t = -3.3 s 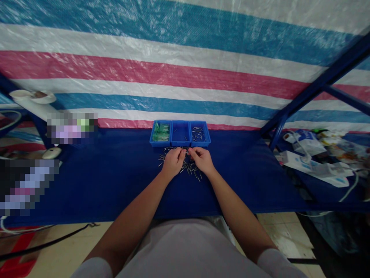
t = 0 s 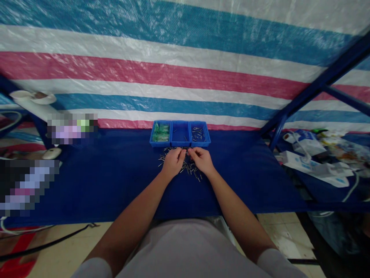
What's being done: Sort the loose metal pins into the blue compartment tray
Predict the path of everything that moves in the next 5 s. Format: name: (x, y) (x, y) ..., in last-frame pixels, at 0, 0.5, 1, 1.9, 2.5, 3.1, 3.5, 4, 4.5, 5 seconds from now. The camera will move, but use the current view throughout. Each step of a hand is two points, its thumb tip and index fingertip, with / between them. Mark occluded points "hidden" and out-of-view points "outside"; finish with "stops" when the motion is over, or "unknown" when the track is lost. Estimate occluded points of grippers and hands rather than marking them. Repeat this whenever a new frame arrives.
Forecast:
left hand: (184, 151)/(183, 157) (184, 151)/(183, 157) (184, 152)/(183, 157) (184, 151)/(184, 156) (185, 152)/(186, 152) stops

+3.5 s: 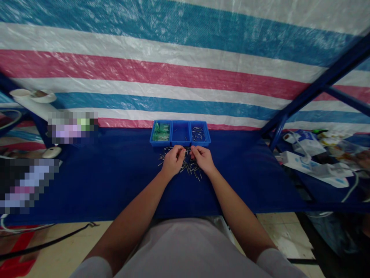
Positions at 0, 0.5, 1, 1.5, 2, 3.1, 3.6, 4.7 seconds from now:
right hand: (191, 146)/(190, 154) (192, 145)/(191, 154) (192, 145)/(191, 154) (192, 146)/(191, 154) (191, 147)/(190, 154) (189, 151)/(189, 149) (189, 156)/(187, 155) (188, 152)/(190, 151)

